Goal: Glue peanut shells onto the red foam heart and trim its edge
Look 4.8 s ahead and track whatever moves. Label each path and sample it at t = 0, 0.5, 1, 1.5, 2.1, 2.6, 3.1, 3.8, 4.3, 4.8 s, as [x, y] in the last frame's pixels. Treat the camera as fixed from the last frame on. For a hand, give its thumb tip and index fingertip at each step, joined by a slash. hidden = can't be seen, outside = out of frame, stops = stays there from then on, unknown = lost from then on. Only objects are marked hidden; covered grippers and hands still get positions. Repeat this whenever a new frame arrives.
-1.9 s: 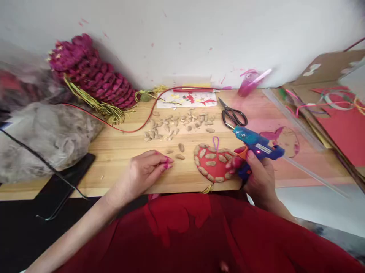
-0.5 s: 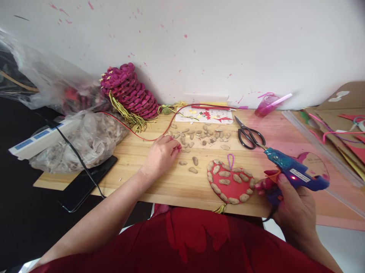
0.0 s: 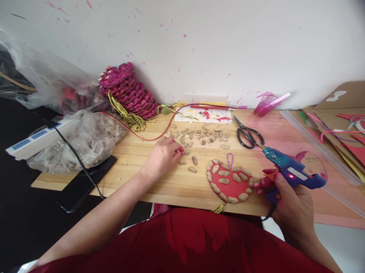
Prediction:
blue hot glue gun: [291, 170] [292, 170] [292, 172] [291, 171] [290, 171] [290, 171] [290, 171] [292, 171] [295, 172] [317, 179]
peanut shell: hidden hidden hidden hidden [169, 150] [170, 159] [170, 163] [174, 168] stops
left hand: [179, 150]/[181, 152] [164, 145]/[163, 150] [159, 143]/[158, 149] [165, 147]/[168, 146] [163, 150]/[166, 151] [163, 157]/[169, 157] [163, 157]/[162, 162] [167, 168]/[166, 174] [163, 169]/[165, 172] [157, 162]/[161, 160]
right hand: [273, 173]/[266, 172] [272, 172]/[266, 172] [270, 173]/[266, 173] [271, 173]/[266, 173] [268, 172]/[264, 173] [270, 173]/[265, 173] [271, 173]/[266, 173] [271, 172]/[266, 172] [278, 173]/[267, 174] [291, 179]/[282, 178]

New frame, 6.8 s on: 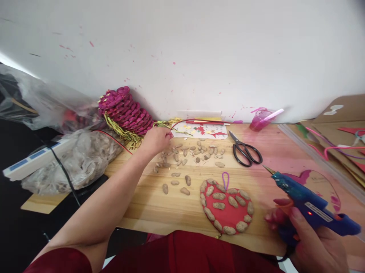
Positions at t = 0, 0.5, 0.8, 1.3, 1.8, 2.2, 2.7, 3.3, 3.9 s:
peanut shell: hidden hidden [167, 142] [168, 139] [232, 213] stops
left hand: [169, 135]/[170, 139] [158, 138]/[163, 139] [164, 141]/[169, 141] [167, 140]/[169, 143] [227, 208]/[232, 212] [230, 212]/[236, 210] [221, 200]/[221, 203] [215, 204]/[219, 206] [229, 212]/[232, 212]

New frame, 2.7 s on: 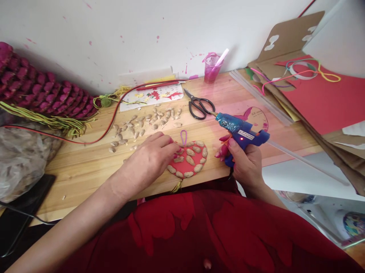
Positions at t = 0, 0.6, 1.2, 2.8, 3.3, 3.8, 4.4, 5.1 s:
left hand: [176, 154]/[178, 156] [172, 159]/[177, 159] [187, 161]/[191, 161] unknown

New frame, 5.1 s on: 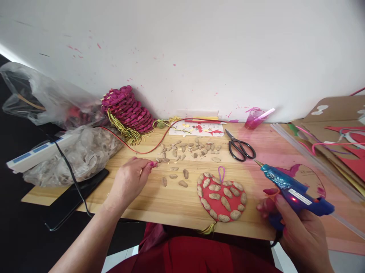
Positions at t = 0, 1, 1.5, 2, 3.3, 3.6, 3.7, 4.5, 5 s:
peanut shell: [214, 196] [214, 196] [214, 196] [214, 196] [214, 196] [214, 196] [214, 196] [216, 196] [171, 190]
peanut shell: hidden hidden [162, 145] [160, 145] [191, 191] [189, 194] stops
left hand: [151, 163]/[154, 169] [156, 141]/[161, 144] [159, 142]/[158, 147] [157, 147]/[158, 149] [190, 191]/[192, 192] [186, 191]/[188, 193] [189, 191]/[191, 193] [210, 195]/[208, 197] [167, 188]/[166, 188]

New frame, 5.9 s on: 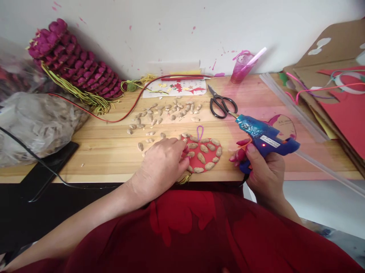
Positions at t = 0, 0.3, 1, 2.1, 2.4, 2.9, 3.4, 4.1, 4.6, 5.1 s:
blue hot glue gun: [263, 137] [264, 138] [264, 138] [261, 137] [256, 138] [247, 141] stops
peanut shell: hidden hidden hidden [171, 149] [179, 175] [178, 168] [180, 164] [185, 137] [185, 137] [202, 143]
left hand: [183, 155]/[181, 156] [184, 154]/[182, 156] [184, 154]/[183, 155] [169, 152]/[175, 148] [176, 168]/[176, 175] [175, 168]/[183, 169] [178, 163]/[180, 167] [181, 139]/[183, 136] [180, 139]/[183, 138] [199, 142]/[200, 145]
right hand: [247, 144]/[239, 145] [248, 144]/[240, 145] [248, 144]/[240, 145] [246, 144]/[237, 146] [240, 145]/[233, 150] [234, 148]/[231, 155] [235, 147]/[231, 154] [238, 147]/[232, 151] [237, 147]/[232, 151] [236, 146]/[230, 147]

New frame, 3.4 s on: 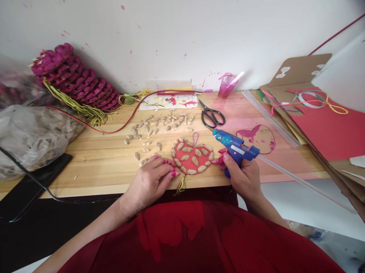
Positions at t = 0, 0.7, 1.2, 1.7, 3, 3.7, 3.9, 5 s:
blue hot glue gun: [234, 147] [238, 147] [237, 147] [236, 147] [235, 146] [237, 141] [240, 143] [245, 139]
peanut shell: [185, 158] [185, 158] [185, 158] hidden hidden [185, 155] [184, 149] hidden
peanut shell: [176, 172] [180, 146] [180, 146] [196, 151] hidden hidden hidden hidden
left hand: [174, 171]/[177, 175] [176, 148]/[178, 146] [175, 148]/[178, 147] [193, 150]/[194, 153] [193, 147]/[196, 151] [179, 169]/[181, 140] [174, 163]/[181, 138] [205, 147]/[203, 151]
right hand: [224, 154]/[222, 160] [227, 153]/[222, 157] [226, 153]/[222, 158] [225, 153]/[220, 154] [225, 153]/[220, 154] [229, 147]/[223, 151] [230, 147]/[223, 152] [238, 143]/[228, 148]

